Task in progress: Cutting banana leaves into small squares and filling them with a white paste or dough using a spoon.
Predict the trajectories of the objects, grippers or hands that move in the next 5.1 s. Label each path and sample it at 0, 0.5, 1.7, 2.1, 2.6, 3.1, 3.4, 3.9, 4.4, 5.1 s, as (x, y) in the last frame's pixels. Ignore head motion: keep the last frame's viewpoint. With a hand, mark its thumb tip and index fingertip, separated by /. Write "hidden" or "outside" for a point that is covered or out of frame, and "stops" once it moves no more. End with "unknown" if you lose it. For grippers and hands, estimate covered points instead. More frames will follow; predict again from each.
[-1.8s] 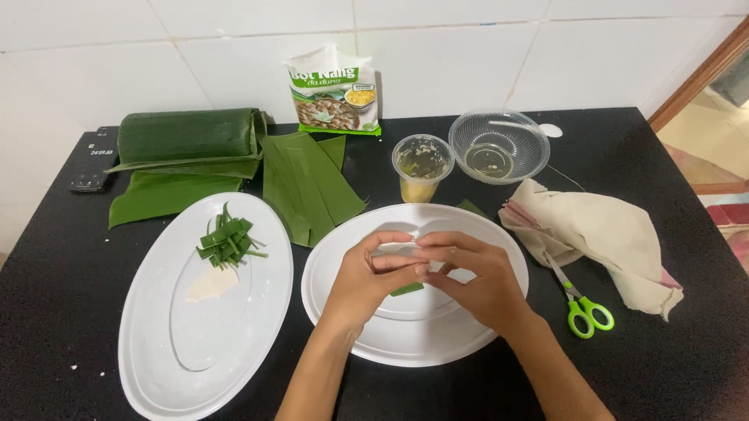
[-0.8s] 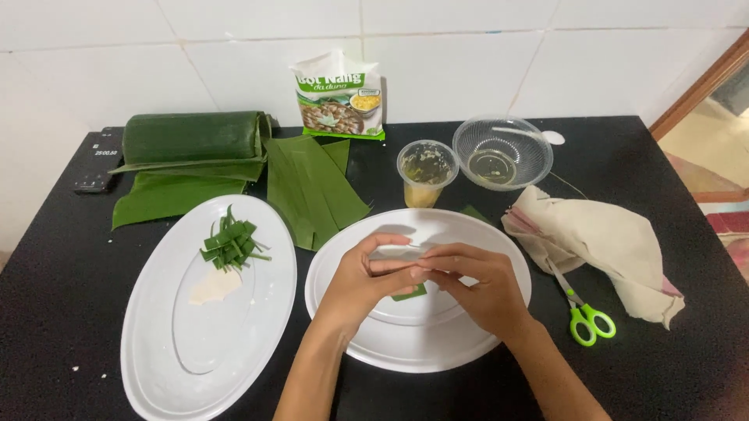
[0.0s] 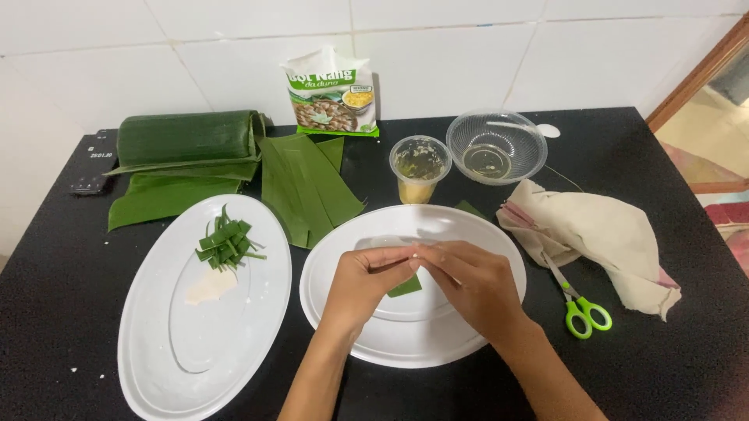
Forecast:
small piece of white dough: (414, 255) hidden hidden (426, 269) (417, 258) hidden hidden hidden hidden (410, 280)
left hand: (422, 265)/(418, 248) (421, 273)/(410, 242) (427, 277)/(409, 241) (424, 273)/(405, 239) (417, 264)/(417, 253) (426, 258)/(420, 244) (422, 268)/(414, 242) (430, 280)/(412, 243) (421, 270)/(402, 236) (377, 289)/(387, 283)
right hand: (423, 261)/(411, 253) (422, 271)/(414, 261) (417, 272)/(411, 263) (418, 271)/(414, 260) (426, 263)/(417, 254) (428, 261)/(419, 251) (425, 269)/(418, 254) (419, 272)/(413, 265) (420, 271)/(413, 257) (420, 280)/(407, 271)

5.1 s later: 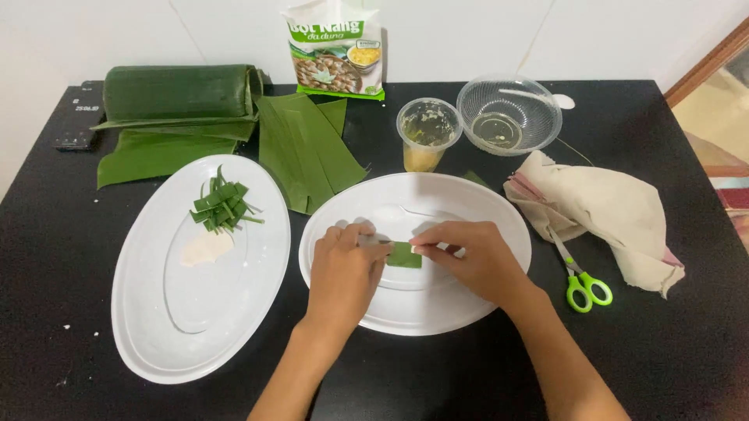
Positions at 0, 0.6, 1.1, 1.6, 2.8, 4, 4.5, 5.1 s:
small piece of white dough: (414, 249) (401, 259) (399, 260) (400, 259) hidden (398, 260) stops
left hand: (379, 257)/(390, 252) (398, 276)/(383, 252) stops
right hand: (424, 250)/(411, 241) (406, 257)/(401, 250) (418, 260)/(410, 256) (422, 269)/(412, 266) (423, 264)/(409, 262) (429, 264)/(410, 268) (430, 257)/(411, 263) (421, 258)/(403, 264)

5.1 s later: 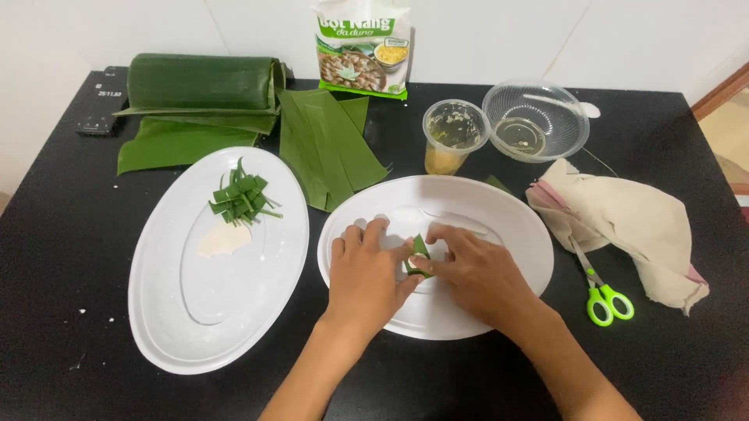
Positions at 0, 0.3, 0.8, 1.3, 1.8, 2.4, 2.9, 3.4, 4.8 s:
clear plastic cup of yellow filling: (452, 137) (452, 137) (452, 137) (452, 137) (452, 137) (452, 137) (448, 130) (443, 186) (449, 201)
white plastic spoon: (432, 216) (432, 216) (432, 216) (432, 216) (432, 216) (433, 200) (464, 144) (472, 198) (470, 216)
left hand: (414, 277)/(409, 247) (414, 277)/(408, 249) (415, 278)/(408, 249) (414, 278)/(410, 247) (411, 274)/(410, 237) (395, 206)/(381, 173) (464, 152)/(430, 105) (450, 205)/(419, 157) (453, 211)/(434, 164)
right hand: (439, 260)/(420, 266) (439, 259)/(421, 267) (443, 260)/(425, 264) (458, 257)/(434, 253) (577, 222)/(575, 211) (448, 212)/(444, 205) (476, 141)/(468, 133) (491, 204)/(492, 201) (476, 217)/(474, 216)

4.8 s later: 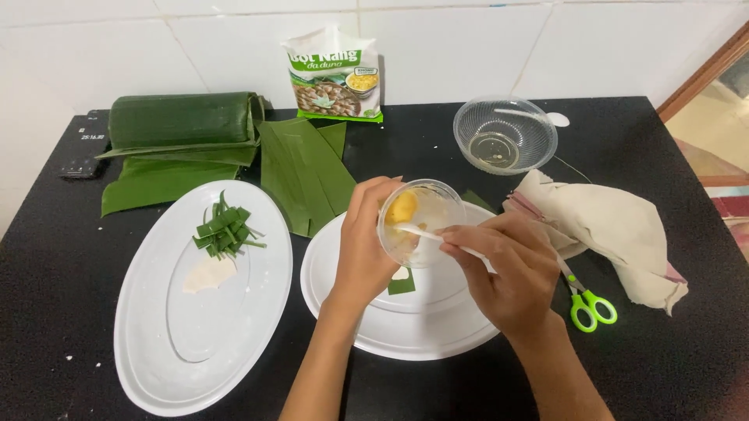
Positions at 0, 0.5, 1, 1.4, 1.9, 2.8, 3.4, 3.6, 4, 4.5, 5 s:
small banana leaf square: (401, 282) (401, 282) (401, 282) (401, 282) (402, 277) (399, 271) (406, 272) (408, 255) (423, 228) (421, 232) (418, 233)
small piece of white dough: (400, 274) (400, 274) (400, 274) (400, 274) (400, 274) (400, 274) (402, 271) (403, 255) (421, 228) stops
clear plastic cup of yellow filling: (420, 222) (425, 228) (397, 144) (404, 148) stops
white plastic spoon: (435, 237) (442, 232) (487, 209) (429, 241) (424, 246) (460, 215) (457, 215) (448, 219) hidden hidden hidden
left hand: (427, 230)/(404, 187) (430, 232)/(412, 192) (415, 175)/(385, 136) (372, 254)/(388, 247) (380, 280)/(398, 268) (387, 264)/(391, 235) (392, 262)/(391, 249) (386, 246)/(391, 244) (408, 238)/(408, 235) (408, 238)/(416, 234) (408, 238)/(420, 230)
right hand: (444, 236)/(443, 236) (455, 225)/(457, 225) (521, 191)/(509, 200) (442, 233)/(434, 238) (434, 237)/(431, 238) (481, 195)/(475, 198) (477, 197)/(475, 197) (470, 207)/(479, 206) (445, 215)/(435, 213) (439, 228)/(437, 215) (433, 229)/(423, 226)

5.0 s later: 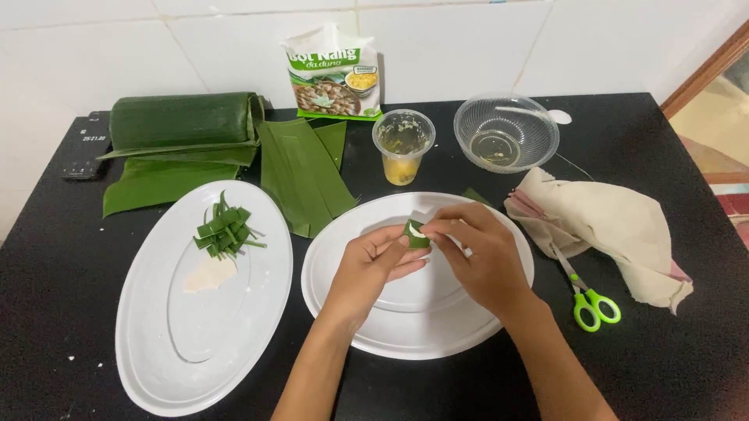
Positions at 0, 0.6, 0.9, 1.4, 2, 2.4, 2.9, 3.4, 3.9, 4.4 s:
small banana leaf square: (417, 234) (414, 239) (420, 242) (421, 244) (420, 243) (424, 265) (412, 238) (414, 239) (414, 229) (417, 231)
left hand: (407, 238)/(420, 230) (407, 233)/(418, 232) (413, 237)/(424, 235) (413, 239)/(422, 247) (414, 239)/(422, 250) (416, 262)/(406, 236) (422, 251)/(422, 237) (414, 241)/(417, 237) (410, 232)/(417, 228) (404, 231)/(412, 225)
right hand: (432, 229)/(423, 226) (423, 237)/(418, 231) (426, 233)/(425, 229) (419, 234)/(418, 228) (420, 231)/(415, 228) (421, 249)/(421, 241) (419, 244)/(417, 232) (424, 237)/(416, 231) (425, 245)/(412, 238) (440, 222)/(424, 219)

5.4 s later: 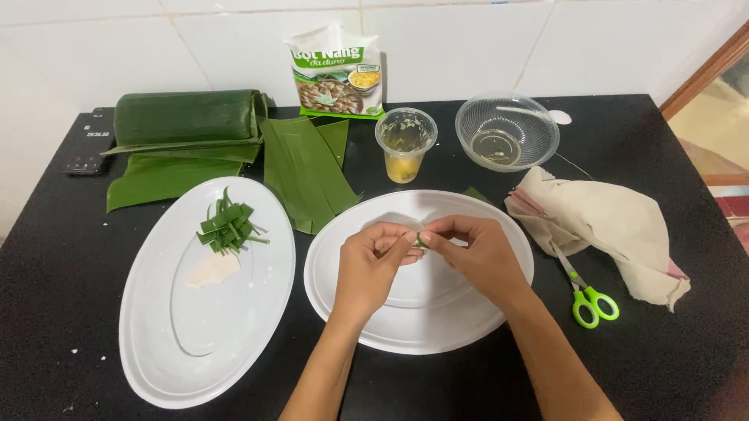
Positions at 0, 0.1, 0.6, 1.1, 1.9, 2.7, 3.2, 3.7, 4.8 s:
small banana leaf square: (419, 240) (420, 242) (413, 235) (258, 198) hidden (404, 272) hidden hidden (424, 261)
long banana leaf strip: hidden hidden hidden (304, 184) (398, 310) (418, 327) (430, 324) hidden (299, 303)
left hand: (414, 237)/(416, 235) (414, 238)/(416, 236) (409, 234)/(414, 225) (255, 202)/(246, 189) (402, 238)/(393, 246) (421, 248)/(420, 247) (428, 248)/(433, 243) unknown
right hand: (423, 235)/(420, 231) (424, 237)/(420, 233) (416, 232)/(413, 229) (315, 187)/(326, 152) (423, 244)/(419, 238) (423, 245)/(422, 242) (427, 240)/(425, 242) (441, 233)/(442, 234) (433, 225)/(434, 216)

